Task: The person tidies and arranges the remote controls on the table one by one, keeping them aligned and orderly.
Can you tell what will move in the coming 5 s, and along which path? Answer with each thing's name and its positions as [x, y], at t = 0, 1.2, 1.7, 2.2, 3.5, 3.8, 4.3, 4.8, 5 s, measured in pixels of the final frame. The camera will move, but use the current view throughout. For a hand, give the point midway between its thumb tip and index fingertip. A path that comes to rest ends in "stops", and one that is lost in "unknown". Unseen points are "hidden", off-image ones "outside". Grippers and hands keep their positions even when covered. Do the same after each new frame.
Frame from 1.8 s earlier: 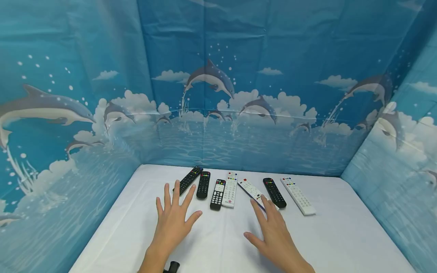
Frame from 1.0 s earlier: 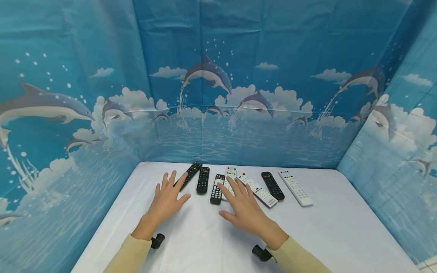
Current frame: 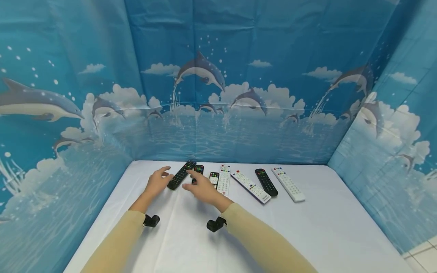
long black remote control: [182, 174] [181, 174] [181, 173] [181, 170] [168, 206] [168, 213] [163, 218] [161, 226] [160, 226]
left hand: [178, 170] [180, 178] [180, 178] [180, 177] [167, 208] [168, 212] [163, 217] [162, 222] [161, 223]
right hand: [191, 176] [189, 179] [190, 181] [191, 179] [182, 208] [183, 215] [178, 218] [175, 221] [173, 223]

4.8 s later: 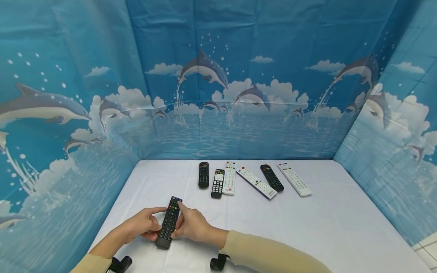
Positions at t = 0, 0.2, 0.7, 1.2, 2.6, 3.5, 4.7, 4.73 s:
left hand: [170, 219] [169, 220] [169, 218] [168, 206] [206, 178] [204, 173] [199, 172] [199, 173]
right hand: [182, 218] [181, 220] [179, 224] [182, 216] [212, 179] [212, 172] [208, 169] [208, 170]

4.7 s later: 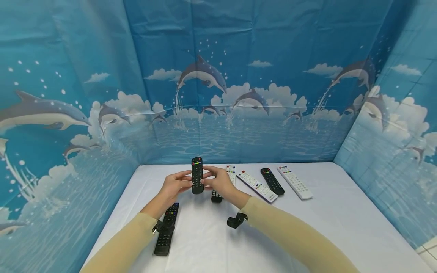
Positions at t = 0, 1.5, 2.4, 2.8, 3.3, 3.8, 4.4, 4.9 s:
rounded black remote control: [197, 175] [186, 217] [185, 222] stops
left hand: [199, 177] [188, 212] [186, 214] [188, 214] [187, 212] [173, 210] [176, 216] [194, 198]
right hand: [208, 174] [200, 214] [200, 222] [199, 225] [198, 225] [199, 224] [203, 220] [215, 193]

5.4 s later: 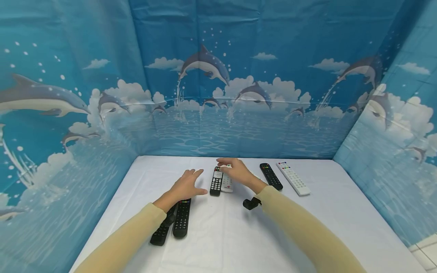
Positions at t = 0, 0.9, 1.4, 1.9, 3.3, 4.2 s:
black remote with white buttons: [216, 181] [217, 181] [216, 179] [216, 176] [202, 202] [199, 218]
left hand: [212, 181] [219, 190] [218, 189] [218, 184] [203, 213] [200, 232]
right hand: [225, 164] [228, 168] [228, 166] [229, 161] [217, 183] [212, 198]

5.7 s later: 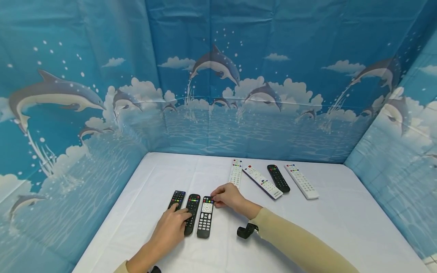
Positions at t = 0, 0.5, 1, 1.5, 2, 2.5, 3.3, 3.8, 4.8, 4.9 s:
white remote with red logo: [236, 174] [236, 174] [236, 174] [236, 174] [235, 173] [237, 175] [232, 166] [233, 166] [230, 193] [230, 195]
white remote with purple edges: [263, 182] [263, 182] [263, 182] [263, 182] [263, 182] [254, 179] [262, 190] [268, 192] stops
left hand: [194, 218] [211, 191] [225, 175] [232, 173] [234, 168] [234, 167] [232, 160] [233, 159] [230, 183] [230, 185]
right hand: [219, 197] [227, 180] [246, 159] [248, 158] [247, 160] [246, 168] [243, 162] [243, 160] [241, 184] [242, 187]

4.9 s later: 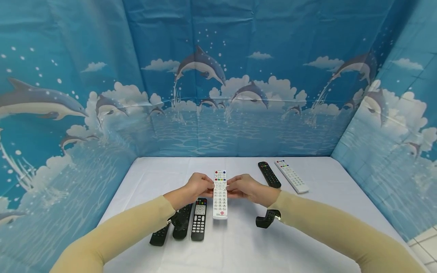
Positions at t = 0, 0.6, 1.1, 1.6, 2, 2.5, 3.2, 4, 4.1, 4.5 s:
black remote with white buttons: [199, 219] [199, 219] [199, 219] [199, 219] [199, 219] [199, 218] [209, 216] stops
white remote with red logo: [220, 195] [219, 207] [219, 210] [219, 211] [220, 216] stops
left hand: [221, 184] [221, 196] [220, 198] [218, 198] [211, 193] [211, 200] [215, 193] [243, 176] [246, 176] [257, 183]
right hand: [232, 186] [232, 199] [231, 202] [230, 203] [230, 202] [231, 203] [234, 199] [254, 175] [258, 173] [269, 176]

